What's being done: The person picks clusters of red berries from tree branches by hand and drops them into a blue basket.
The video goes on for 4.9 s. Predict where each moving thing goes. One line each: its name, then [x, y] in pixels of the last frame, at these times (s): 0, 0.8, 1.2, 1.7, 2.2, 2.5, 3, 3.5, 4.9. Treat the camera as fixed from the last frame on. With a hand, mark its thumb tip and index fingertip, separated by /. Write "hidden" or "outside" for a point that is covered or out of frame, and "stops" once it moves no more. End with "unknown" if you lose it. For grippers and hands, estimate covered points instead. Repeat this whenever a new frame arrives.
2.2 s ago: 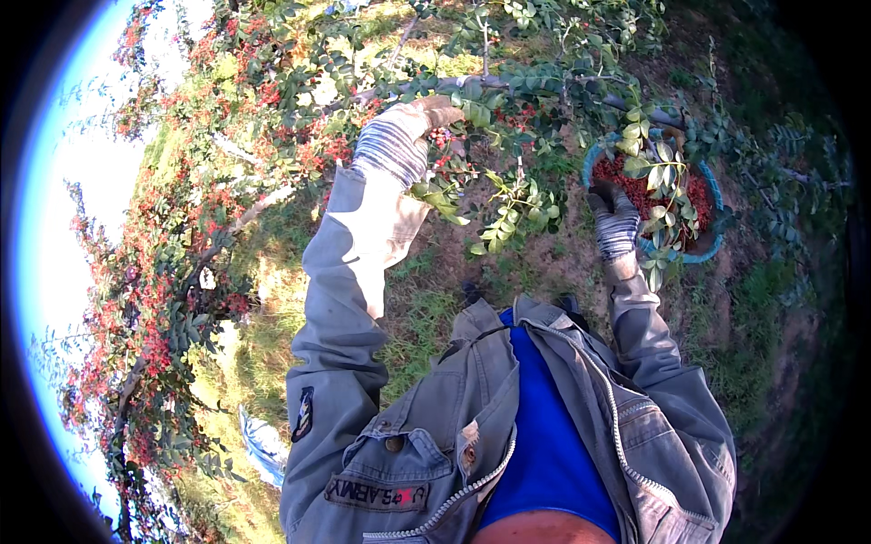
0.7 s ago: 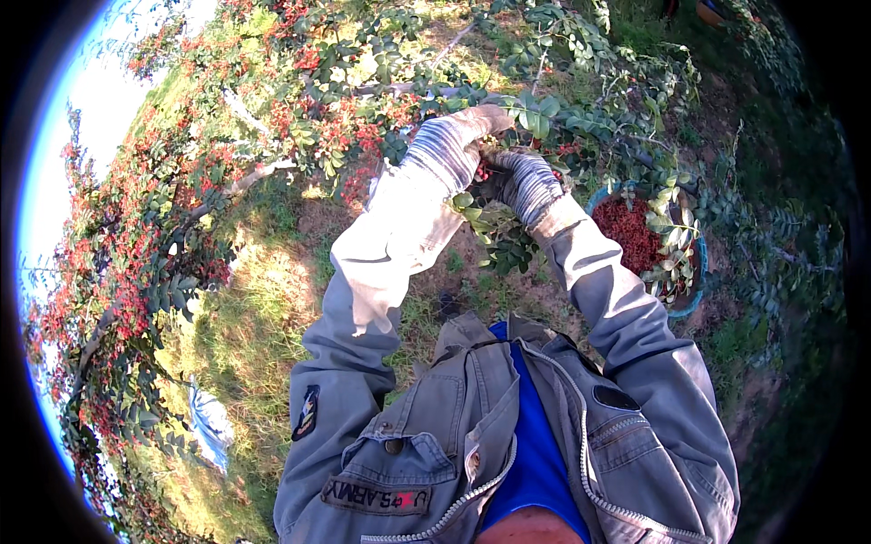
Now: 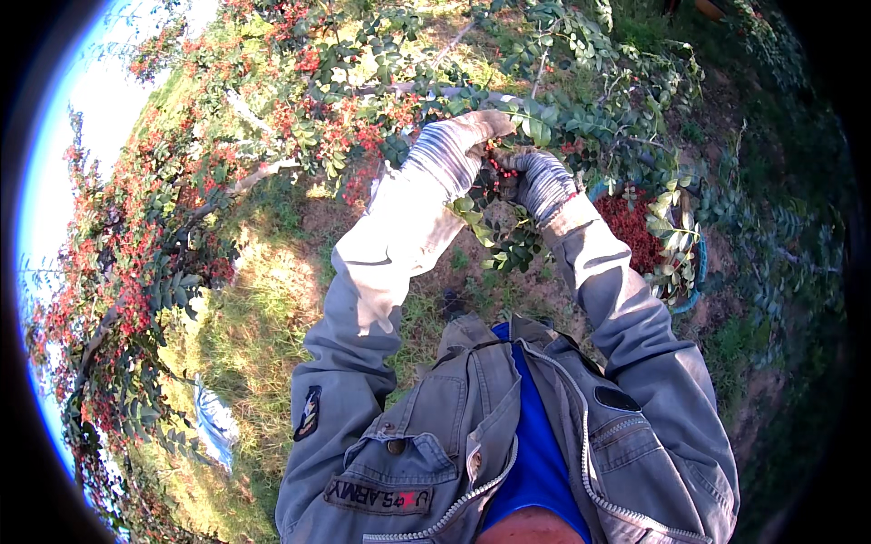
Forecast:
red berry cluster: [501, 170] [594, 213] hidden hidden hidden hidden hidden hidden hidden
red berry cluster: [573, 147] [573, 147] [573, 147] [573, 147] [573, 147] [573, 147] [559, 157] [561, 158] [574, 195]
leafy tree branch: [504, 101] [507, 97] [528, 104] [530, 103] [521, 104] [524, 103] [517, 101] [518, 101] [525, 100]
left hand: [493, 127]/[507, 121] [468, 137]/[498, 120] [447, 148]/[473, 127] [443, 146]/[461, 135] [437, 151]/[456, 136] [441, 151]/[456, 135] [439, 156]/[459, 140] [444, 160]/[468, 149] [455, 159]/[470, 149]
right hand: [503, 156]/[496, 152] [595, 213]/[594, 205] [627, 244]/[633, 243] [632, 253]/[640, 251] [609, 232]/[616, 225] [569, 196]/[586, 162] [568, 180]/[578, 182] [561, 180]/[577, 153] [567, 206]/[571, 194]

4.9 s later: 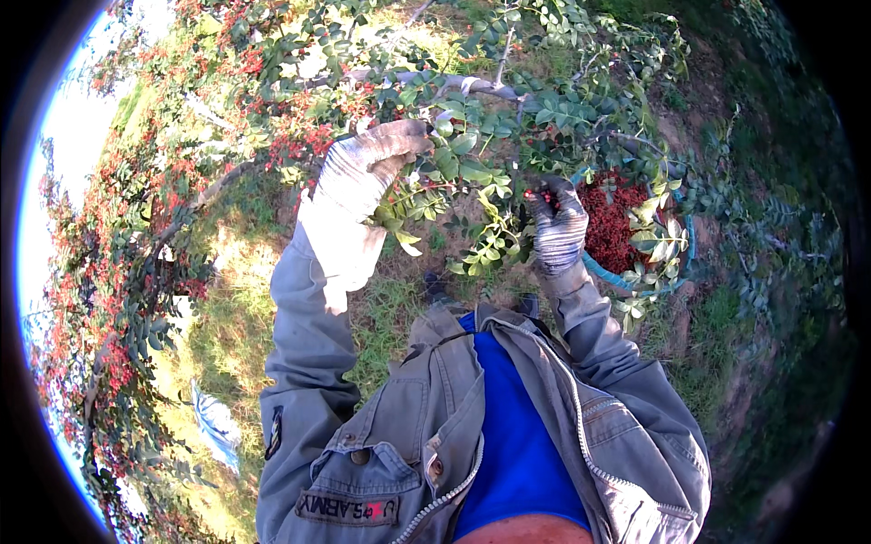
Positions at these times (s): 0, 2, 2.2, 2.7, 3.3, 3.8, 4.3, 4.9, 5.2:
red berry cluster: hidden [524, 144] [524, 145] [591, 185] hidden hidden hidden hidden hidden
left hand: [407, 161]/[423, 148] [386, 171]/[411, 158] [385, 172]/[410, 158] [392, 167]/[418, 155] [398, 168]/[412, 159] [398, 168]/[415, 157] [392, 169]/[412, 156] [387, 175]/[415, 158] [395, 177]/[420, 158]
right hand: [538, 195]/[543, 183] [533, 153]/[528, 143] [533, 151]/[528, 141] [576, 191]/[575, 181] [579, 206]/[580, 194] [524, 157]/[540, 123] [522, 157]/[519, 140] [517, 135]/[525, 117] [517, 137]/[524, 115]

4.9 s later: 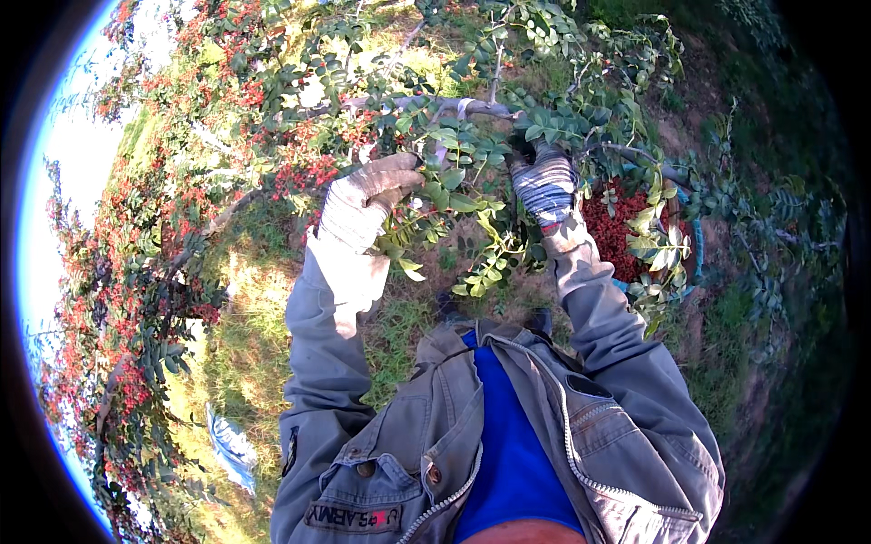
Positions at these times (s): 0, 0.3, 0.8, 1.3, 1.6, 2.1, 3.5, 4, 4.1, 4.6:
red berry cluster: hidden hidden hidden [522, 210] [584, 238] [578, 291] hidden hidden hidden hidden
leafy tree branch: [479, 107] [482, 105] [481, 104] [480, 106] [477, 103] [479, 89] stops
left hand: [389, 199]/[414, 182] [396, 202]/[418, 183] [401, 196]/[421, 176] [396, 196]/[421, 176] [421, 179]/[433, 151] [563, 316]/[563, 282] [516, 324]/[510, 314] [480, 319]/[464, 304] [471, 320]/[443, 297] [394, 229]/[395, 216]
right hand: [516, 153]/[523, 134] [516, 155]/[521, 132] [519, 152]/[513, 126] [545, 208]/[540, 190] [590, 243]/[597, 224] [580, 296]/[583, 271] [527, 327]/[524, 308] [620, 241]/[634, 223] [629, 239]/[646, 223] [532, 301]/[529, 293]

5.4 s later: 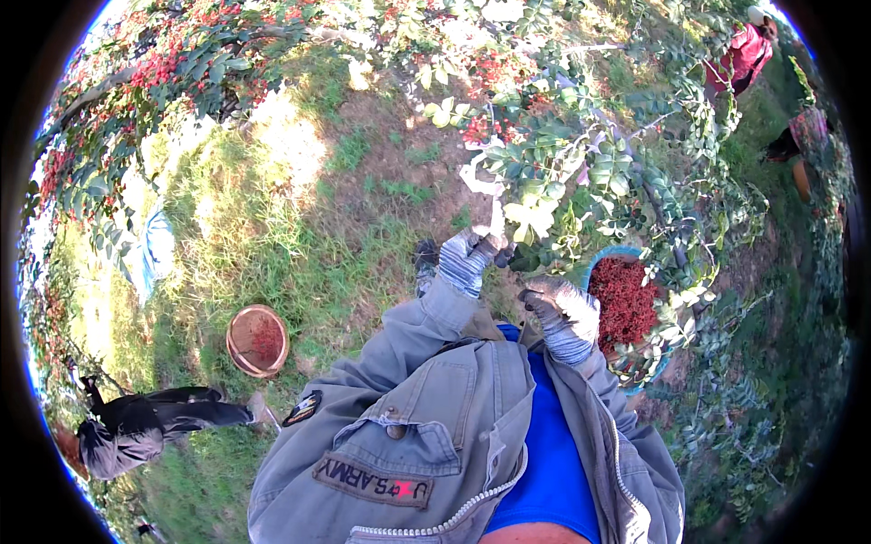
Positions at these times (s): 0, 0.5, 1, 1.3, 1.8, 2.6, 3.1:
leafy tree branch: [612, 133] [597, 149] [622, 154] [625, 156] [630, 138] [617, 143] [639, 134]
white cloth strip: [487, 190] [483, 224] [553, 289] [544, 302] [589, 270] [576, 282] [362, 360]
left hand: [496, 239]/[502, 243] [476, 270]/[478, 275] [526, 283]/[525, 278] [514, 275]/[518, 278] [544, 246]/[544, 254] [542, 242]/[546, 241] [373, 366]/[368, 345]
right hand: [531, 298]/[529, 287] [507, 354]/[506, 342] [505, 408]/[510, 397] [695, 392]/[703, 384] [695, 278]/[704, 263] [688, 261]/[690, 251] [692, 263]/[698, 258]

